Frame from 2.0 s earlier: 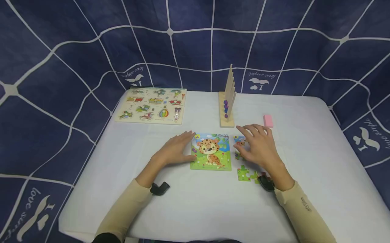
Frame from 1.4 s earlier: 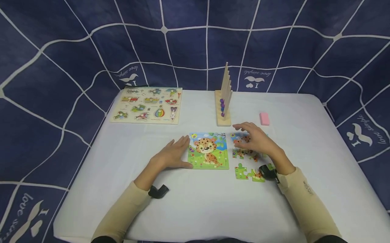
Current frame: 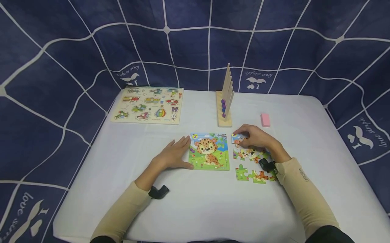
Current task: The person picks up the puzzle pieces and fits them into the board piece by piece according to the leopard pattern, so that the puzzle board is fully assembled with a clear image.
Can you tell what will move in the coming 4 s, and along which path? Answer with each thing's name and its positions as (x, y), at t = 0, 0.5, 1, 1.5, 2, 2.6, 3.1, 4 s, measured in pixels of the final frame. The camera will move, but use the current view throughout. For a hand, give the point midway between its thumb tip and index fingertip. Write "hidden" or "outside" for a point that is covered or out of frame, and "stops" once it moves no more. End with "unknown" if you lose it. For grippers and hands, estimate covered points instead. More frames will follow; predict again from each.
blue corner puzzle piece with yellow flower: (238, 139) (221, 139) (200, 140) (197, 141) stops
right hand: (236, 140) (219, 139) (202, 141) (195, 142) (194, 142) (194, 141) (207, 141) (245, 140)

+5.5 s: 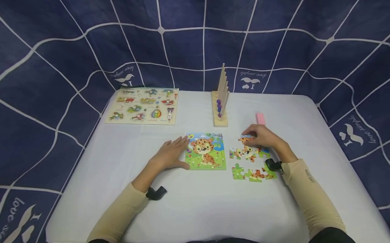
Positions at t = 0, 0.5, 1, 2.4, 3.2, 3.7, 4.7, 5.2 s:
puzzle piece with leopard forehead: (247, 139) (246, 139) (246, 138) (214, 140) (204, 141) stops
right hand: (242, 141) (242, 140) (242, 139) (211, 141) (199, 142) stops

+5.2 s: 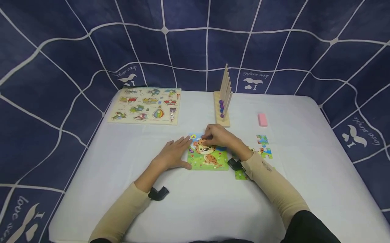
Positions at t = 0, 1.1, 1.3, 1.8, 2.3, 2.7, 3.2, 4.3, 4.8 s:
blue-green corner puzzle piece: (262, 140) (262, 140) (262, 140) (262, 139) (262, 139) (263, 139) (262, 139) (261, 139) (246, 139)
right hand: (200, 142) (210, 139) (218, 138) (248, 136) (259, 139) (259, 141) (259, 141) (261, 140) (244, 139)

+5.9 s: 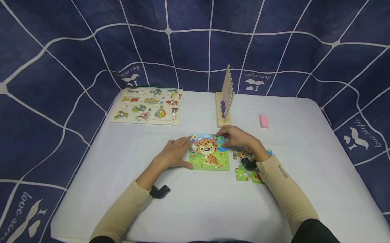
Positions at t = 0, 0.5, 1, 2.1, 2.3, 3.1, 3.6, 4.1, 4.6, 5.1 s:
right hand: (218, 143) (213, 142) (213, 143) (213, 142) (216, 143) (232, 153) (235, 156) stops

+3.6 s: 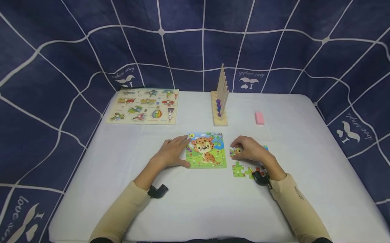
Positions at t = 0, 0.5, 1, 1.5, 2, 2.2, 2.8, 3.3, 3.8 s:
green edge puzzle piece with flowers: (236, 151) (236, 151) (235, 151) (234, 152) (224, 149) (217, 149) (194, 147) stops
right hand: (231, 154) (231, 154) (230, 155) (230, 156) (220, 153) (212, 153) (192, 151) stops

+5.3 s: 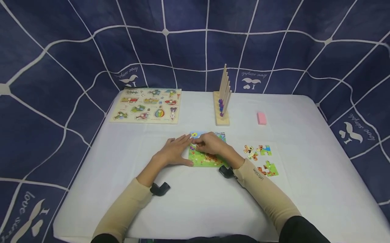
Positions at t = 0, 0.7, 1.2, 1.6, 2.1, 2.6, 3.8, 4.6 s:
puzzle piece with leopard face: (251, 152) (251, 152) (251, 152) (251, 152) (251, 152) (251, 152) (251, 151) (219, 145)
right hand: (191, 147) (192, 150) (193, 151) (195, 149) (214, 145) (235, 148) (247, 154) (217, 148)

